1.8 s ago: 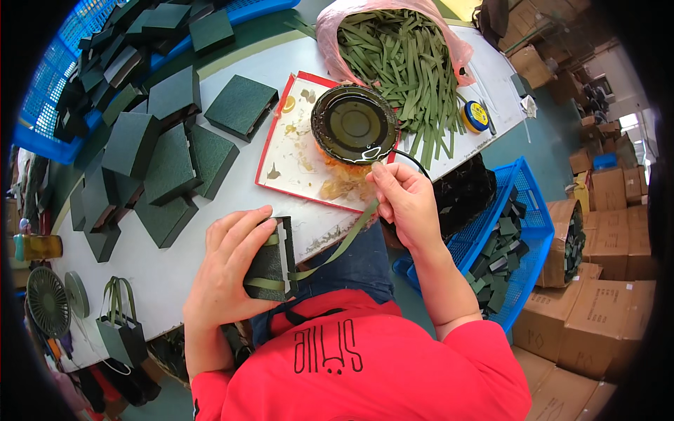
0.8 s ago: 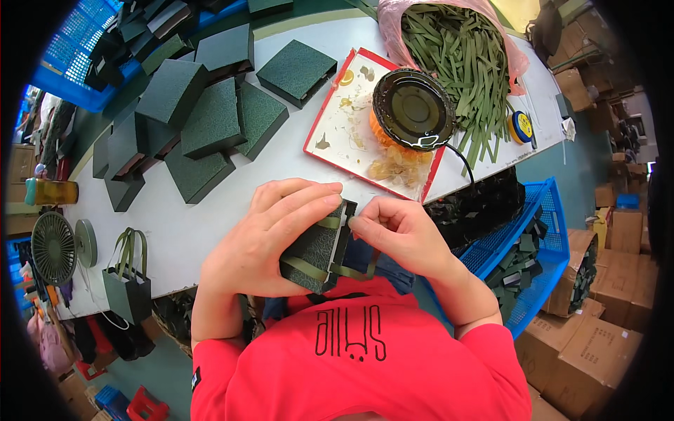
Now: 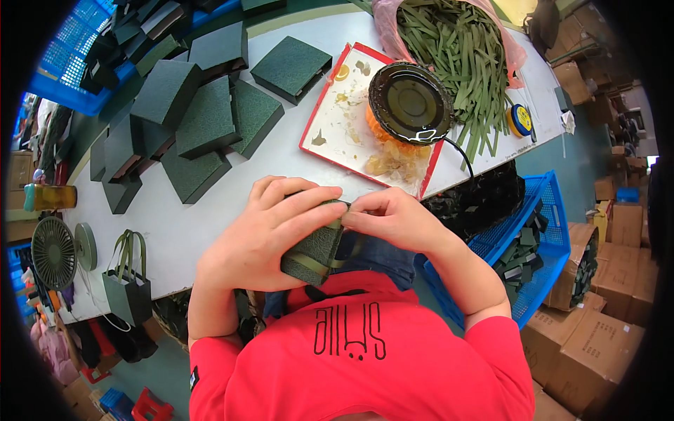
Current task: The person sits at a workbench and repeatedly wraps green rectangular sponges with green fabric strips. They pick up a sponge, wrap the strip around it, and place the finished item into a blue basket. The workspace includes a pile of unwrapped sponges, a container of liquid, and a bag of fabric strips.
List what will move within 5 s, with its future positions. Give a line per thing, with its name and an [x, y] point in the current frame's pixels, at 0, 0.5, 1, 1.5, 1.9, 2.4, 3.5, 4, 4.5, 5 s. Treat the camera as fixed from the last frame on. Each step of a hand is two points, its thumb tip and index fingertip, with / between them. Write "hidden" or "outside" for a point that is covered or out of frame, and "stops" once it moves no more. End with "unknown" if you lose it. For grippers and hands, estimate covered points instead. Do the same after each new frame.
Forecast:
dark green box with ribbon handles: [315, 245] [315, 250] [318, 235] [267, 228] [120, 247] [124, 291] [129, 298] stops
dark green textured box: [166, 94] [166, 94] [166, 94] [166, 94] [166, 94] [166, 94] [274, 222] [275, 206] stops
olive green fabric strip: [356, 248] [348, 255] [350, 212] [357, 220] [158, 180] [141, 241] hidden hidden hidden hidden
olive green fabric strip: hidden hidden hidden hidden hidden hidden hidden hidden [475, 152] [488, 160]
left hand: [311, 268]/[337, 211] [314, 267]/[334, 208] [317, 256]/[335, 195] [290, 271]/[280, 197] [157, 246]/[107, 219] [127, 276]/[93, 265] [264, 261]/[252, 188] [282, 240]/[267, 171] [283, 239]/[266, 171] unknown
right hand: [345, 218]/[347, 231] [340, 216]/[345, 233] [335, 249]/[346, 250] [419, 194]/[415, 190] [502, 156]/[491, 153] [514, 151]/[504, 144] [490, 146]/[495, 148] [485, 150]/[488, 156] [482, 143]/[479, 148] [505, 147]/[502, 140]

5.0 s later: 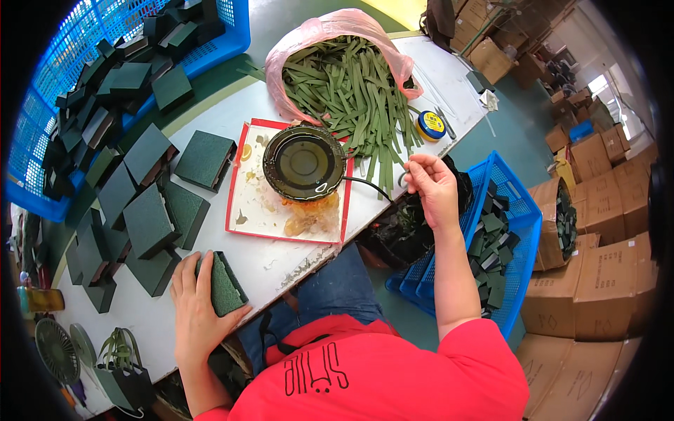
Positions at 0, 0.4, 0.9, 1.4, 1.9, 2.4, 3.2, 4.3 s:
dark green textured box: [225, 284] [225, 284] [224, 287] [224, 287] [223, 286] [248, 295] [260, 301] [236, 299]
olive green fabric strip: [403, 179] [383, 194] [343, 195] [339, 192] [346, 216] [275, 309] hidden [298, 282]
right hand: [415, 160]/[413, 154] [382, 194]/[380, 185] [343, 192]/[341, 199] [336, 191]/[342, 202] [346, 206]/[351, 212] [275, 313]/[284, 313] [280, 315]/[290, 315] [333, 244]/[314, 237]

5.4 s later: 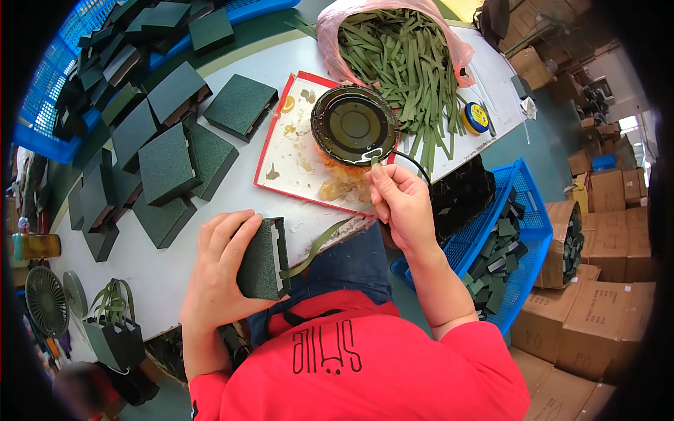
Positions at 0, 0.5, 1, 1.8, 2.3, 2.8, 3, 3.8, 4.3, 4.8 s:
dark green textured box: [263, 259] [265, 259] [274, 267] [282, 274] [273, 270] [285, 275] [279, 273] [225, 245] [207, 245] [231, 246]
olive green fabric strip: [326, 238] [337, 240] [345, 274] [339, 285] [317, 264] [317, 281] [338, 261] [231, 174] [234, 211] [239, 251]
olive green fabric strip: hidden hidden hidden hidden hidden hidden hidden hidden [443, 167] [385, 193]
left hand: [279, 290]/[260, 218] [280, 292]/[261, 219] [281, 294]/[270, 222] [281, 298]/[294, 237] [277, 295]/[274, 227] [286, 298]/[293, 235] [285, 298]/[283, 230] [200, 243]/[191, 228] [218, 265]/[204, 276] [247, 280]/[242, 221]
right hand: [376, 167]/[366, 177] [376, 164]/[373, 178] [339, 236]/[339, 241] [305, 251]/[320, 262] [329, 229]/[323, 221] [308, 246]/[305, 247] [362, 204]/[351, 201] [443, 174]/[433, 165] [442, 172]/[443, 166] [394, 191]/[383, 193]

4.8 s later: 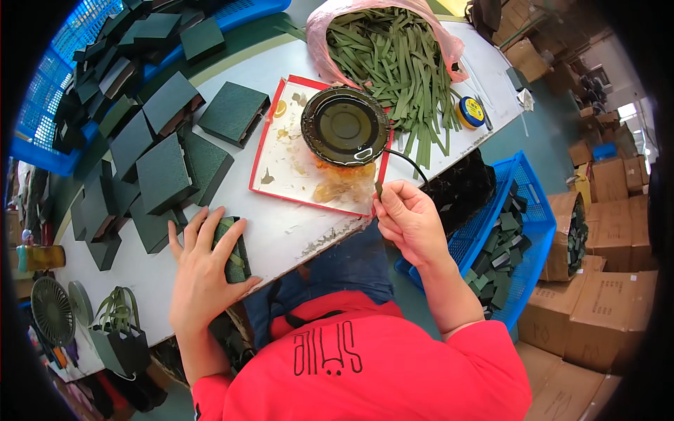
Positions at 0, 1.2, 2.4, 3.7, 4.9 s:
dark green textured box: [230, 250] [236, 252] [275, 269] [239, 268] [268, 265]
olive green fabric strip: [238, 256] [240, 258] [282, 274] [233, 274] [268, 272]
olive green fabric strip: [379, 193] [370, 170] [303, 281] [331, 242] [346, 251]
left hand: [247, 284]/[239, 226] [249, 281]/[227, 216] [282, 291]/[284, 229] [257, 298]/[234, 230] [282, 294]/[271, 230]
right hand: [388, 191]/[378, 193] [371, 169]/[376, 179] [295, 283]/[311, 290] [402, 194]/[384, 182] [375, 169]/[373, 180]

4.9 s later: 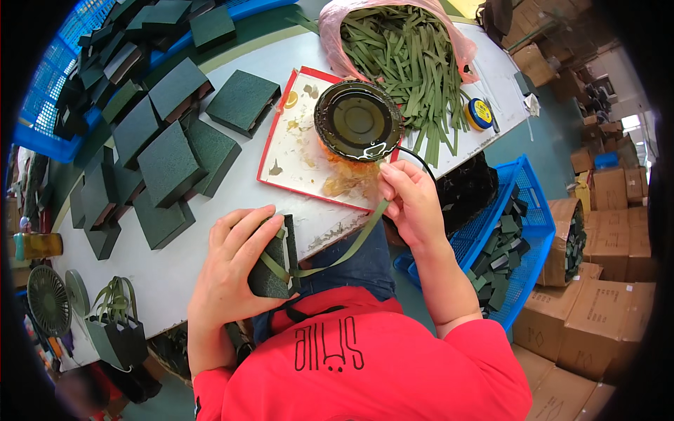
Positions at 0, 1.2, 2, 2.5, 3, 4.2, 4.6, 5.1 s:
dark green textured box: [274, 258] [287, 279] [291, 270] [294, 259] [211, 257] hidden hidden hidden
dark green textured box: [163, 221] [163, 221] [163, 221] [163, 221] [163, 221] [163, 221] [172, 213] [188, 258]
olive green fabric strip: [274, 265] [295, 283] [298, 274] [299, 265] [219, 259] hidden hidden hidden
olive green fabric strip: [353, 246] [355, 293] [324, 275] [323, 229] [242, 230] hidden hidden hidden
left hand: [286, 288]/[280, 223] [293, 302]/[305, 237] [294, 292]/[304, 226] [297, 284]/[300, 215] [240, 283]/[194, 224] [120, 311]/[111, 309] [186, 218]/[147, 184] [178, 297]/[187, 252]
right hand: [386, 165]/[383, 177] [311, 250]/[326, 257] [313, 238]/[316, 247] [324, 252]/[330, 256] [457, 174]/[454, 164] [413, 182]/[406, 170] [470, 169]/[456, 185] [434, 145]/[434, 132]

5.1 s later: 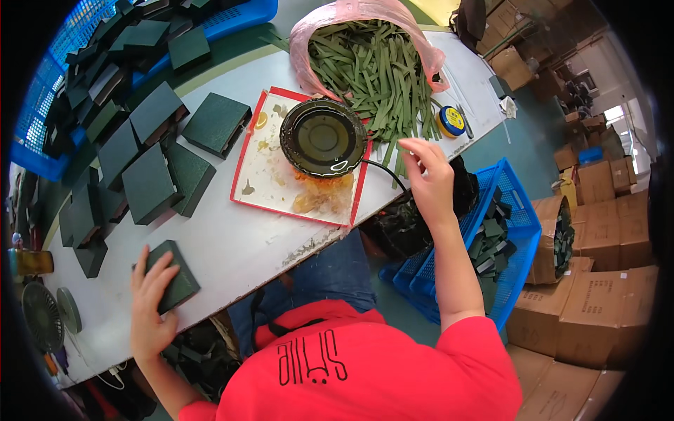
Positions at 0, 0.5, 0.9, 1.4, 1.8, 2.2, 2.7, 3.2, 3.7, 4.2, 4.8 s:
dark green textured box: [171, 276] [180, 246] [182, 246] [181, 247] [180, 249] [204, 251] [205, 251] [205, 251] [238, 265] [247, 269] [253, 270]
olive green fabric strip: hidden hidden hidden [427, 129] [456, 150] [368, 187] [351, 177] [350, 174] [307, 256] [278, 286] hidden
left hand: [163, 313]/[169, 270] [203, 263]/[162, 221] [198, 260]/[165, 220] [196, 261]/[166, 224] [197, 263]/[167, 226] [219, 273]/[193, 225] [222, 275]/[192, 222] [224, 273]/[193, 223] [259, 297]/[231, 229] [268, 304]/[242, 230] [265, 297]/[252, 239]
right hand: [404, 155]/[403, 142] [384, 139]/[383, 127] [407, 140]/[406, 131] [428, 146]/[426, 144] [453, 158]/[444, 158] [371, 194]/[365, 195] [354, 175]/[352, 186] [352, 173]/[354, 188] [309, 254]/[311, 262] [274, 289]/[288, 295] [278, 286]/[287, 291]

